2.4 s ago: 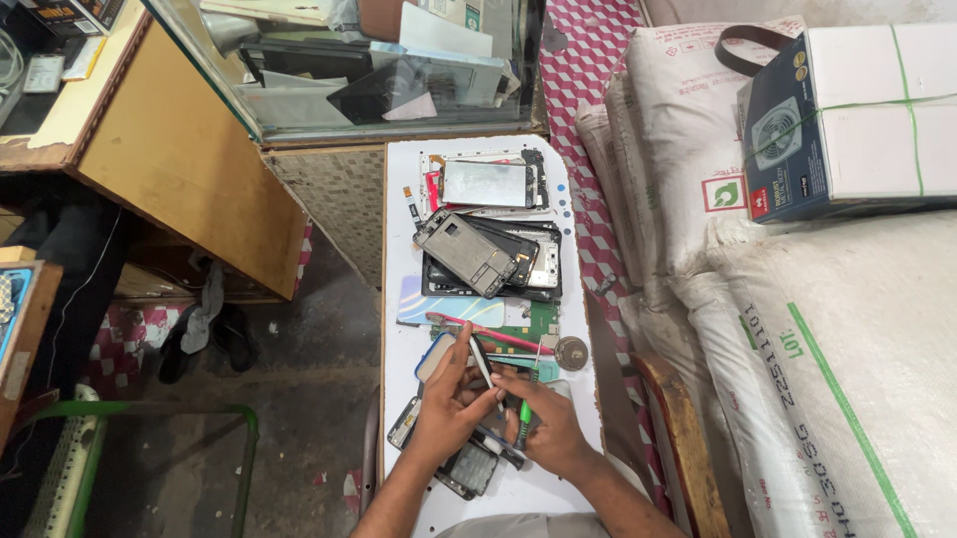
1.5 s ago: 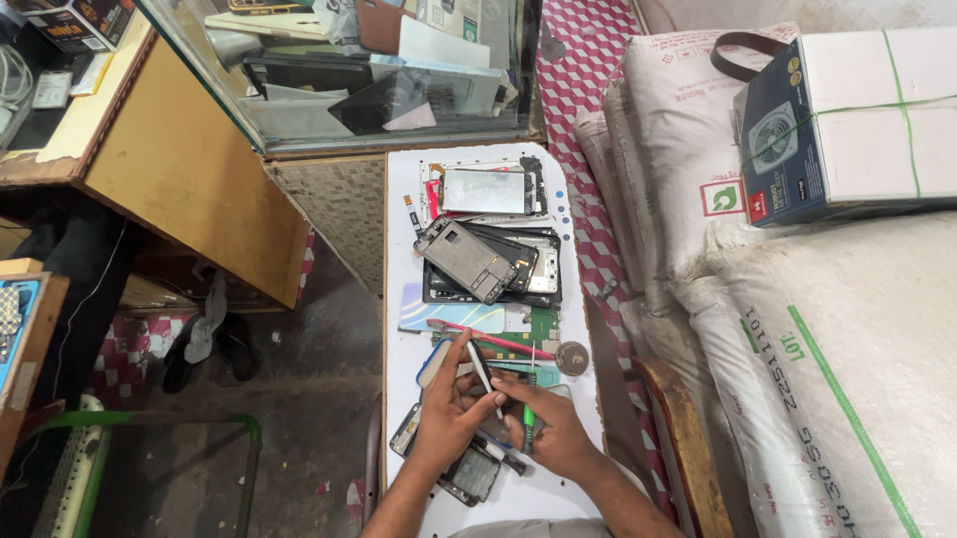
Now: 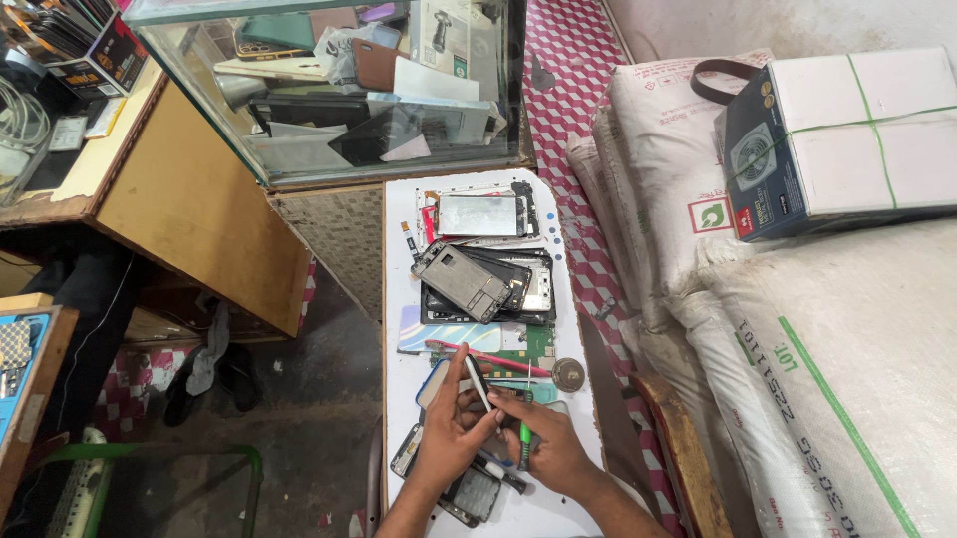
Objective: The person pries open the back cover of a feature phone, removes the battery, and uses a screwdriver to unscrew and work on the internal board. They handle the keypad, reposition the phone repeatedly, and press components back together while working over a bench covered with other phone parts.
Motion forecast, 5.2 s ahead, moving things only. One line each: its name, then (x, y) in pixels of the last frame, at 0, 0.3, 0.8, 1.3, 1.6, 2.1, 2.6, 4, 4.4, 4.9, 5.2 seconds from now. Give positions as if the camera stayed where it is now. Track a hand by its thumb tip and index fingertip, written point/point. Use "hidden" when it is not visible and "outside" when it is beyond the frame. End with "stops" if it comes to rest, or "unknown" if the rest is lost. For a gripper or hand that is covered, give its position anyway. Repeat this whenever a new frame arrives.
black and white feature phone: (481, 390) (482, 391) (481, 390) (483, 390) (485, 391) (485, 392) (483, 392) (474, 391) (459, 385) stops
green and black screwdriver: (525, 426) (525, 427) (524, 431) (528, 431) (527, 431) (524, 432) (521, 435) (536, 430) (564, 406) (553, 428) (553, 430)
left hand: (498, 412)/(461, 345) (497, 413)/(459, 344) (496, 413)/(458, 344) (496, 414)/(461, 344) (500, 417)/(464, 346) (500, 417)/(463, 347) (499, 420)/(460, 348) (488, 414)/(449, 351) (472, 404)/(427, 351) (468, 397)/(426, 353) (450, 395)/(419, 356)
right hand: (504, 435)/(495, 394) (508, 433)/(495, 395) (508, 435)/(491, 398) (508, 434)/(496, 401) (509, 436)/(500, 391) (507, 437)/(497, 391) (510, 436)/(496, 393) (506, 437)/(502, 397) (588, 426)/(551, 377) (569, 425)/(526, 420) (564, 426)/(525, 424)

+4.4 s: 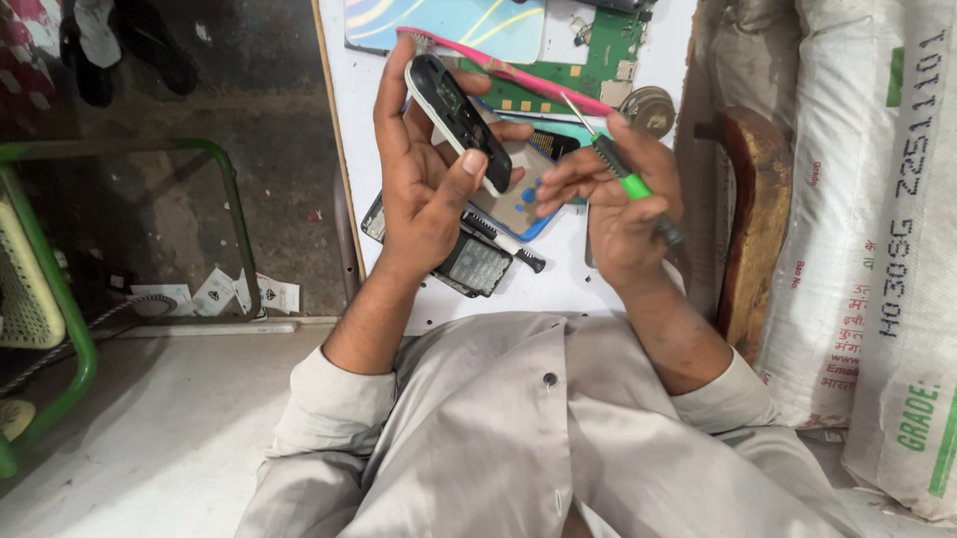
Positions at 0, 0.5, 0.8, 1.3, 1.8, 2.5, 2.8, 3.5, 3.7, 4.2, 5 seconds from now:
black and white feature phone: (459, 123) (456, 123) (447, 121) (441, 118) (441, 122) (442, 125) (441, 122) (425, 118) (435, 127) (422, 126) (425, 128)
green and black screwdriver: (625, 173) (601, 207) (602, 210) (593, 215) (592, 217) (590, 218) (592, 218) (581, 221) (581, 223) (577, 225) (573, 216)
left hand: (480, 156)/(402, 51) (473, 147)/(399, 57) (443, 146)/(388, 61) (429, 143)/(365, 59) (416, 135)/(379, 64) (418, 139)/(377, 67) (424, 142)/(380, 69) (413, 140)/(356, 68) (419, 144)/(368, 67) (381, 126)/(376, 72) (375, 131)/(368, 69)
right hand: (658, 212)/(614, 119) (633, 211)/(559, 185) (625, 213)/(557, 190) (600, 212)/(543, 191) (603, 212)/(542, 194) (593, 211)/(541, 195) (586, 214)/(543, 194) (566, 226)/(530, 191) (565, 224)/(532, 199) (563, 228)/(526, 201) (559, 222)/(534, 188)

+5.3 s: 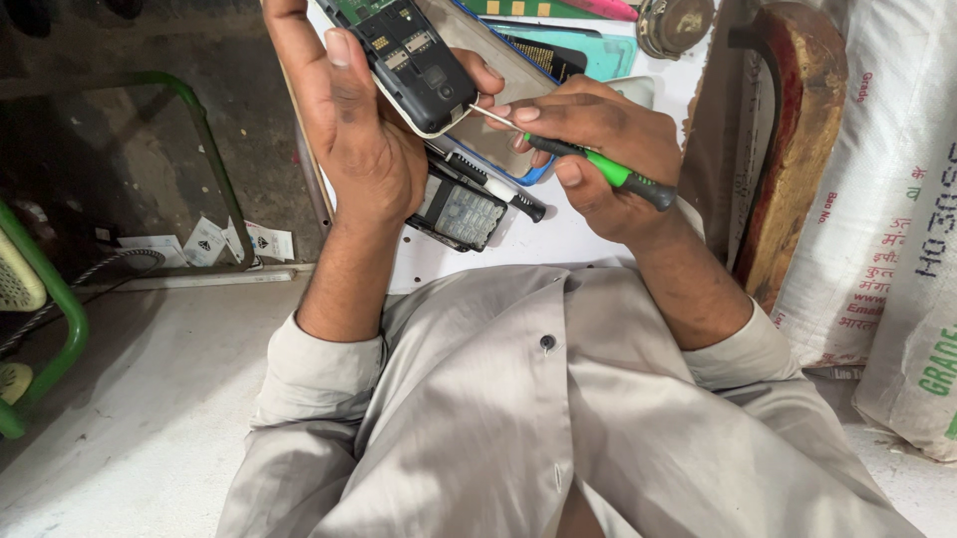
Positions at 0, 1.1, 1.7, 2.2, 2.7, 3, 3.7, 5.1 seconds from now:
black and white feature phone: (398, 48) (427, 63) (472, 70) (486, 76) (481, 103) (480, 115) (474, 105) (490, 118)
green and black screwdriver: (580, 155) (609, 159) (601, 131) (609, 134) (613, 139) (616, 140) (639, 138) (628, 142)
left hand: (332, 46)/outside (380, 65)/outside (434, 75)/outside (489, 114)/outside (460, 99)/outside (474, 147)/outside (469, 148)/(460, 15) (488, 169)/(486, 33)
right hand: (559, 166)/(529, 119) (593, 153)/(548, 131) (575, 137)/(581, 95) (585, 144)/(580, 101) (589, 144)/(575, 111) (598, 149)/(578, 113) (632, 135)/(592, 111) (618, 156)/(572, 125)

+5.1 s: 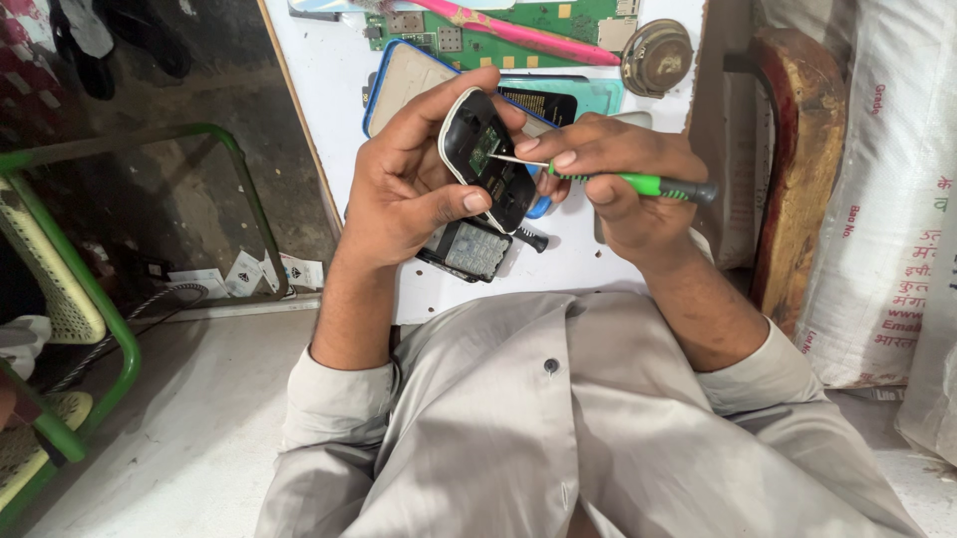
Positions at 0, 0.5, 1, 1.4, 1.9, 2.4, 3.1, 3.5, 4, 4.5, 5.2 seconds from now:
black and white feature phone: (487, 160) (491, 168) (491, 168) (510, 149) (521, 138) (519, 122) (518, 121) (516, 127) (514, 127) (512, 129) (506, 140)
green and black screwdriver: (616, 178) (619, 181) (621, 177) (636, 132) (607, 131) (588, 124) (587, 125) (580, 128) (576, 133) (577, 137) (604, 138)
left hand: (488, 206)/(480, 85) (499, 216)/(487, 102) (499, 213)/(487, 97) (509, 168)/(487, 53) (524, 139)/(507, 40) (523, 138)/(500, 34) (517, 131)/(491, 31) (517, 132)/(494, 36) (517, 132)/(495, 35) (518, 133)/(496, 38) (495, 136)/(475, 38)
right hand: (605, 192)/(564, 163) (590, 180)/(558, 166) (599, 175)/(561, 167) (669, 149)/(597, 103) (550, 164)/(555, 79) (518, 164)/(538, 70) (530, 135)/(529, 78) (523, 153)/(526, 84) (522, 149)/(516, 96) (532, 139)/(521, 82) (556, 160)/(550, 90)

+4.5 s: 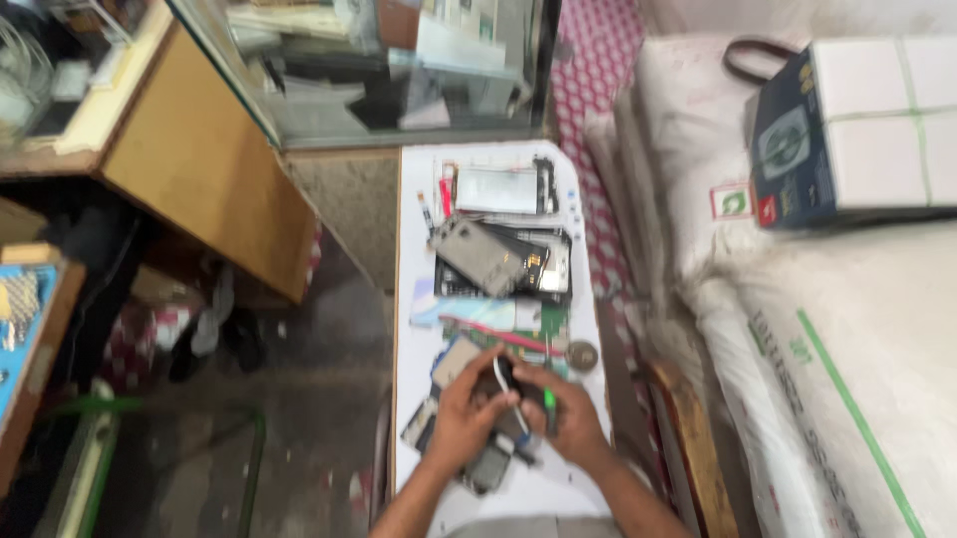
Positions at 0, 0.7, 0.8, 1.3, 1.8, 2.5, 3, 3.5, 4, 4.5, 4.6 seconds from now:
green and black screwdriver: (549, 399) (563, 393) (559, 395) (549, 399) (548, 393) (552, 382) stops
left hand: (513, 397)/(501, 346) (501, 388)/(492, 343) (505, 392)/(494, 346) (510, 394)/(496, 346) (510, 381)/(498, 335) (516, 373)/(503, 328) stops
right hand: (522, 399)/(515, 367) (537, 405)/(532, 368) (530, 418)/(530, 370) (511, 421)/(518, 370) (513, 407)/(515, 364) (525, 377)/(518, 350) stops

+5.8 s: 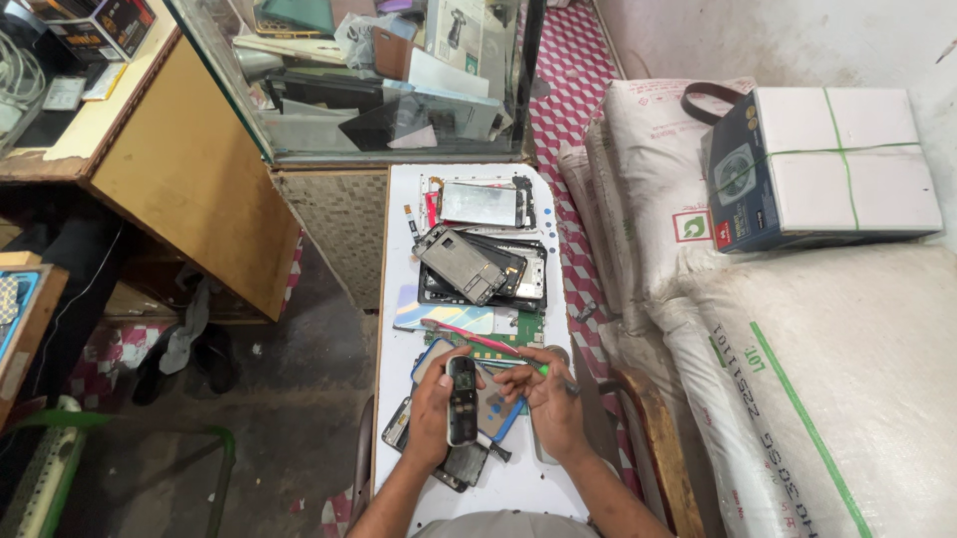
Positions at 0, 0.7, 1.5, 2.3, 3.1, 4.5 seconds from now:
black and white feature phone: (462, 399) (421, 388) (519, 528) (493, 373) (483, 372) (496, 356)
green and black screwdriver: (546, 371) (547, 373) (559, 383) (542, 390) (535, 392) (547, 383)
left hand: (450, 362)/(474, 338) (385, 372)/(427, 327) outside/(537, 485) (476, 362)/(476, 329) (470, 355)/(464, 330) (520, 404)/(468, 313)
right hand: (556, 356)/(516, 342) (555, 359)/(520, 347) (556, 370)/(526, 356) (508, 398)/(516, 366) (505, 413)/(507, 373) (527, 377)/(514, 356)

